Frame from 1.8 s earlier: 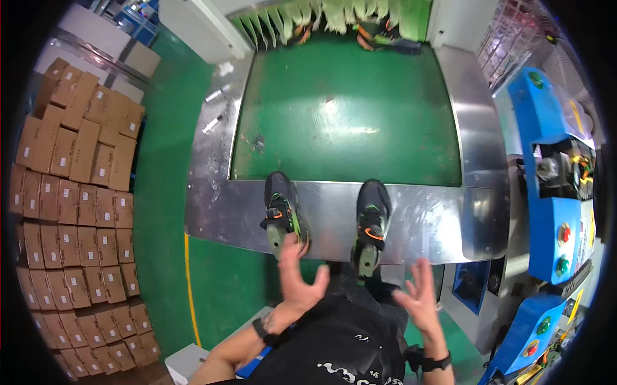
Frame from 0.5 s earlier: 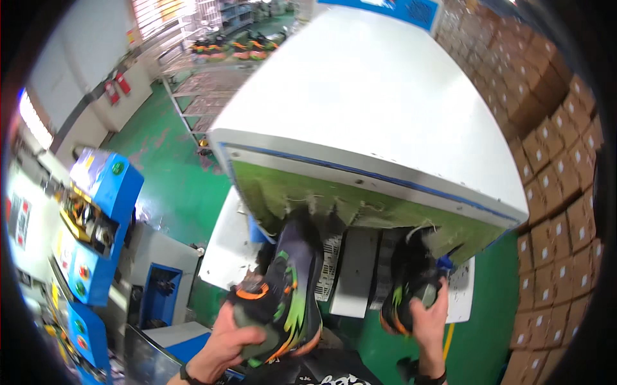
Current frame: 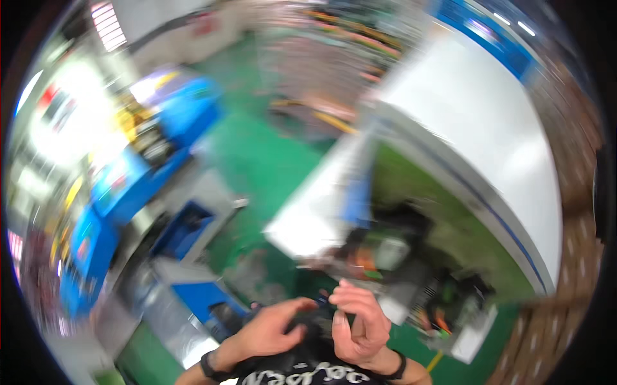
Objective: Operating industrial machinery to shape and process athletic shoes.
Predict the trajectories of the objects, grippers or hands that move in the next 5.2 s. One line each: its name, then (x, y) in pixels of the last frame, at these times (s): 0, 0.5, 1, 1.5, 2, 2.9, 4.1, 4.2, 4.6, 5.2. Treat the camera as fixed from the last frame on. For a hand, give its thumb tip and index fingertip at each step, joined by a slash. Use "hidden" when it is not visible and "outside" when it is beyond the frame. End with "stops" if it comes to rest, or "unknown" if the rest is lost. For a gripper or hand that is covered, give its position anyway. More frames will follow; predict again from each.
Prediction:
black athletic shoe with green and orange trim: (139, 376) (139, 376) (133, 372) (164, 371) (129, 313) (90, 228) (82, 226) (80, 226) (67, 229) (67, 229)
black athletic shoe with green and orange trim: hidden hidden hidden hidden (52, 230) (56, 232) (137, 309) (137, 309) (135, 308) outside
left hand: (297, 332)/(309, 303) outside outside outside/(178, 375) (125, 318)/(120, 313) (62, 238)/(60, 233) (163, 318)/(156, 320) (163, 319)/(155, 319) (151, 319)/(146, 322) (228, 384)/outside
right hand: (346, 316)/(348, 300) (144, 347)/(139, 340) outside (139, 379)/(136, 382) (117, 297)/(111, 287) (83, 226)/(87, 220) (75, 227)/(79, 215) (74, 230)/(79, 217) (118, 241)/(105, 228) (169, 263)/(166, 264)

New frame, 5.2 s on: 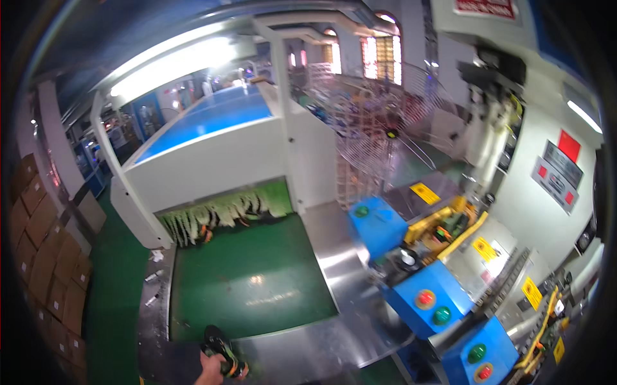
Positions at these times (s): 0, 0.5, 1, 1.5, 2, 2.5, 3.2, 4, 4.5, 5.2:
black athletic shoe with green and orange trim: (206, 232) (206, 232) (203, 240) (307, 340) (363, 341) hidden hidden (534, 336) (540, 339) hidden
black athletic shoe with green and orange trim: (549, 341) (549, 341) (549, 341) (549, 341) (549, 341) (543, 340) (536, 360) (388, 369) (374, 361) (279, 355)
left hand: (224, 360)/(215, 345) (204, 317)/(194, 304) (209, 305)/(204, 297) (223, 297)/(221, 290) (357, 356)/(373, 333) (531, 347)/(526, 339) (508, 366)/(516, 343) (357, 371)/(357, 367) (351, 357)/(352, 356) (277, 376)/(260, 356)
right hand: outside (255, 300)/(258, 292) (200, 240)/(203, 229) (311, 337)/(325, 333) outside/(387, 363) unknown

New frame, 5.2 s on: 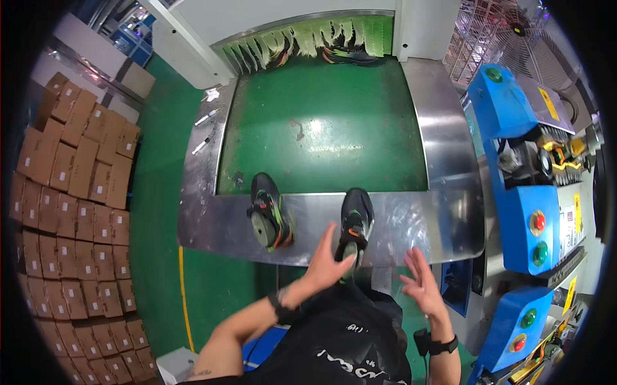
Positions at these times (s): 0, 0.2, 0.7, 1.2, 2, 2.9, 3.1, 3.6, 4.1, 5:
black athletic shoe with green and orange trim: (269, 212) (269, 212) (304, 201) outside outside hidden hidden hidden hidden hidden
black athletic shoe with green and orange trim: (355, 226) (350, 226) (366, 258) outside outside hidden hidden hidden hidden hidden
black athletic shoe with green and orange trim: (349, 54) (349, 54) (349, 54) (349, 54) (349, 54) (349, 54) (349, 54) (339, 124) (375, 152) (546, 227)
left hand: (345, 254)/(330, 223) (275, 241)/(255, 226) (270, 216)/(293, 190) outside outside (272, 143)/(268, 130) (273, 150)/(269, 137) (274, 140)/(264, 130) (345, 163)/(369, 152) (555, 167)/(558, 164)
right hand: (396, 287)/(411, 248) (344, 266)/(366, 241) (340, 281)/(379, 260) outside outside (332, 68)/(335, 66) (359, 50)/(369, 41) (339, 128)/(355, 119) (389, 226)/(412, 179) (541, 264)/(540, 262)

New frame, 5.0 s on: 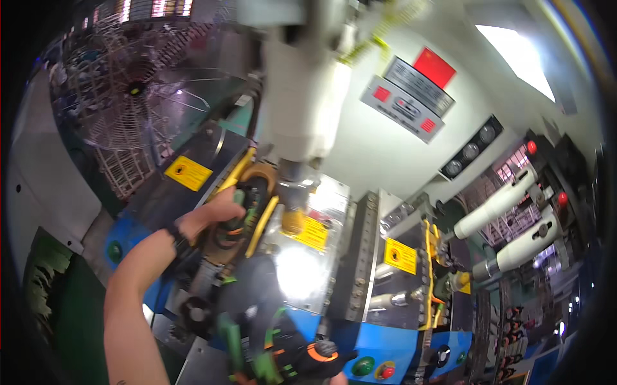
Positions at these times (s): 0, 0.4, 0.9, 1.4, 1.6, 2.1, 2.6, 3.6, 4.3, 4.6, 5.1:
black athletic shoe with green and orange trim: (241, 212) (116, 238) (161, 358) (174, 360) (176, 361) (187, 367) outside outside outside outside hidden
black athletic shoe with green and orange trim: (275, 332) (235, 248) (241, 208) (237, 210) (239, 214) (238, 213) (230, 229) stops
left hand: (246, 214)/(251, 198) (116, 290)/(114, 257) outside (177, 370)/(175, 361) (179, 370)/(176, 362) (185, 379)/(179, 370) outside/(176, 383) unknown
right hand: outside/(301, 365) (268, 263)/(259, 262) (248, 185)/(258, 186) (230, 194)/(252, 191) (240, 209)/(259, 199) (233, 198)/(256, 194) (275, 371)/(280, 340) outside (62, 345)/(59, 332) outside/(145, 383) outside

